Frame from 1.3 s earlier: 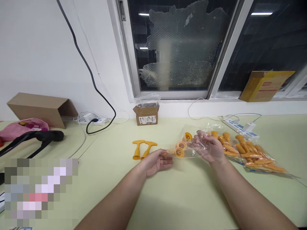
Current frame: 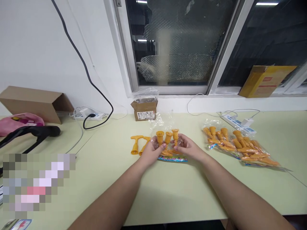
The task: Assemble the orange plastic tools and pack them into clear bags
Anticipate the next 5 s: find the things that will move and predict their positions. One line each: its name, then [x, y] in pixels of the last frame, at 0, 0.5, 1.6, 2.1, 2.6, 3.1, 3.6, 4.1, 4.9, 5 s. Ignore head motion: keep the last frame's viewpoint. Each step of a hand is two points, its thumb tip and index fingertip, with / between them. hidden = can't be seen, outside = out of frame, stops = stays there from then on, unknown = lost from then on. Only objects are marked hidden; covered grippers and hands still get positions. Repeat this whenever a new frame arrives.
clear plastic bag with colorful header: [168, 142] [169, 145] [172, 143] [170, 143] [169, 145] [168, 145] [168, 146] [173, 146] [170, 146] [170, 147]
orange T-shaped plastic tool: [145, 143] [145, 143] [149, 140] [146, 128] [161, 122] [175, 135] [169, 143] [173, 143] hidden hidden
left hand: [167, 144]/[165, 141] [168, 152]/[164, 146] [149, 147]/[150, 142] [145, 131]/[138, 128] [152, 127]/[149, 118] [165, 132]/[168, 126] [168, 129]/[169, 125] [168, 142]/[172, 143] [169, 140]/[175, 140] [170, 141]/[176, 140]
right hand: [175, 147]/[173, 137] [172, 150]/[170, 146] [174, 146]/[175, 144] [173, 149]/[174, 145] [173, 148]/[173, 146] [172, 149]/[172, 146] [172, 150]/[173, 145] [173, 149]/[174, 142] [171, 157]/[172, 135] [171, 155]/[170, 138]

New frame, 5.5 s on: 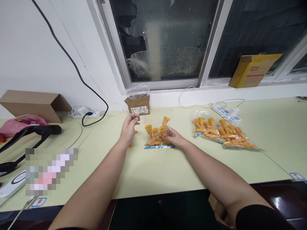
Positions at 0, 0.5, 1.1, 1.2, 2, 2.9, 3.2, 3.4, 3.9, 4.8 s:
left hand: [138, 119]/[139, 118] [149, 131]/[148, 133] [147, 130]/[145, 133] [146, 130]/[145, 132] [163, 145]/[158, 131] [159, 141]/[158, 136] [159, 147]/[159, 139] [159, 147]/[159, 140] [159, 148]/[160, 141] [157, 145]/[156, 137]
right hand: [162, 138]/[161, 130] [165, 136]/[165, 124] [169, 126]/[169, 128] [170, 126]/[170, 127] [162, 140]/[162, 128] [161, 139]/[160, 135] [161, 140]/[161, 134] [161, 145]/[159, 136] [164, 145]/[161, 139] [163, 139]/[163, 135]

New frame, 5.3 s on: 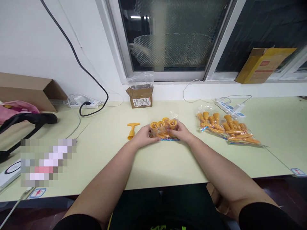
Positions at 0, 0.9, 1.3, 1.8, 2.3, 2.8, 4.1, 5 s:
orange T-shaped plastic tool: [132, 130] [130, 116] [134, 107] [158, 120] [162, 121] [166, 121] hidden hidden
left hand: [160, 138]/[159, 131] [131, 116]/[125, 110] [135, 107]/[123, 88] [150, 121]/[158, 114] [157, 117]/[164, 109] [158, 127]/[165, 123] [157, 131]/[159, 126] [158, 121]/[160, 115]
right hand: [167, 131]/[169, 126] [167, 133]/[168, 127] [167, 134]/[167, 128] [166, 134]/[166, 129] [167, 135]/[166, 130] [166, 136]/[166, 130] [171, 129]/[171, 125] [176, 119]/[175, 120]

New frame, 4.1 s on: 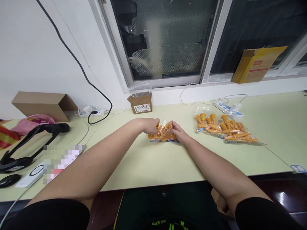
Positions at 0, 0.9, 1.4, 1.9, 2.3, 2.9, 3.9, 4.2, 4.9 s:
clear plastic bag with colorful header: [163, 132] [163, 131] [166, 134] [165, 133] [162, 133] [163, 131] [161, 142] [161, 140] [158, 136]
left hand: [155, 133]/[157, 129] [154, 125]/[156, 119] [154, 138]/[157, 124] [149, 129]/[151, 130] [151, 118]/[150, 119] [161, 136]/[157, 121] [162, 134]/[158, 126] [158, 129]/[156, 128] [158, 129]/[154, 124]
right hand: [168, 131]/[168, 128] [172, 122]/[171, 123] [175, 117]/[176, 120] [176, 118]/[176, 120] [174, 125]/[175, 118] [173, 120]/[172, 124] [172, 121]/[168, 126] [166, 128]/[166, 124] [159, 149]/[155, 140]

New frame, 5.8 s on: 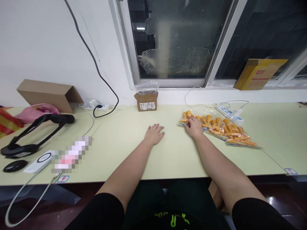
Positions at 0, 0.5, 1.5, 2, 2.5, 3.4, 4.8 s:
clear plastic bag with colorful header: [189, 118] [191, 120] [191, 120] [191, 120] [191, 119] [176, 118] [172, 119]
left hand: [164, 133]/[164, 128] [147, 150]/[147, 141] [123, 156]/[125, 153] [140, 140]/[134, 145] [160, 126]/[160, 126] [158, 129]/[156, 122] [154, 127]/[152, 121]
right hand: [188, 126]/[186, 124] [195, 148]/[192, 141] [212, 161]/[209, 153] [200, 143]/[200, 139] [194, 129]/[194, 122] [185, 123]/[188, 125] [181, 117]/[184, 119]

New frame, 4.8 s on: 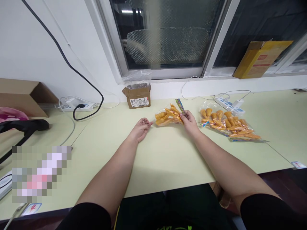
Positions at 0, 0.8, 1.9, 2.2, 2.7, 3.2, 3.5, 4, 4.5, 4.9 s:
clear plastic bag with colorful header: [169, 116] [173, 120] [169, 121] [172, 119] [172, 117] [173, 118] [176, 119] [184, 115] [172, 120] [168, 122]
orange T-shaped plastic tool: hidden [162, 124] [152, 123] [137, 127] [135, 128] [129, 127] [127, 129] [128, 130] [132, 131] [132, 131]
orange T-shaped plastic tool: hidden hidden [158, 116] [152, 119] [149, 117] [143, 116] [139, 115] stops
orange T-shaped plastic tool: hidden hidden [162, 124] [161, 125] [159, 122] [149, 120] [144, 120] [146, 119] [143, 120] [143, 120]
left hand: [149, 128]/[146, 120] [156, 125]/[153, 123] [155, 125]/[151, 118] [152, 124]/[148, 118] [151, 127]/[153, 122] [147, 124]/[146, 122] [145, 124]/[142, 122] [148, 124]/[148, 121] [163, 130]/[164, 126] [164, 132]/[161, 130]
right hand: [180, 114]/[182, 115] [186, 110]/[187, 112] [176, 119]/[176, 117] [183, 111]/[181, 111] [186, 110]/[184, 111] [182, 115]/[183, 118] [188, 110]/[188, 112] [198, 105]/[198, 109] [185, 110]/[183, 115] [183, 110]/[182, 115]

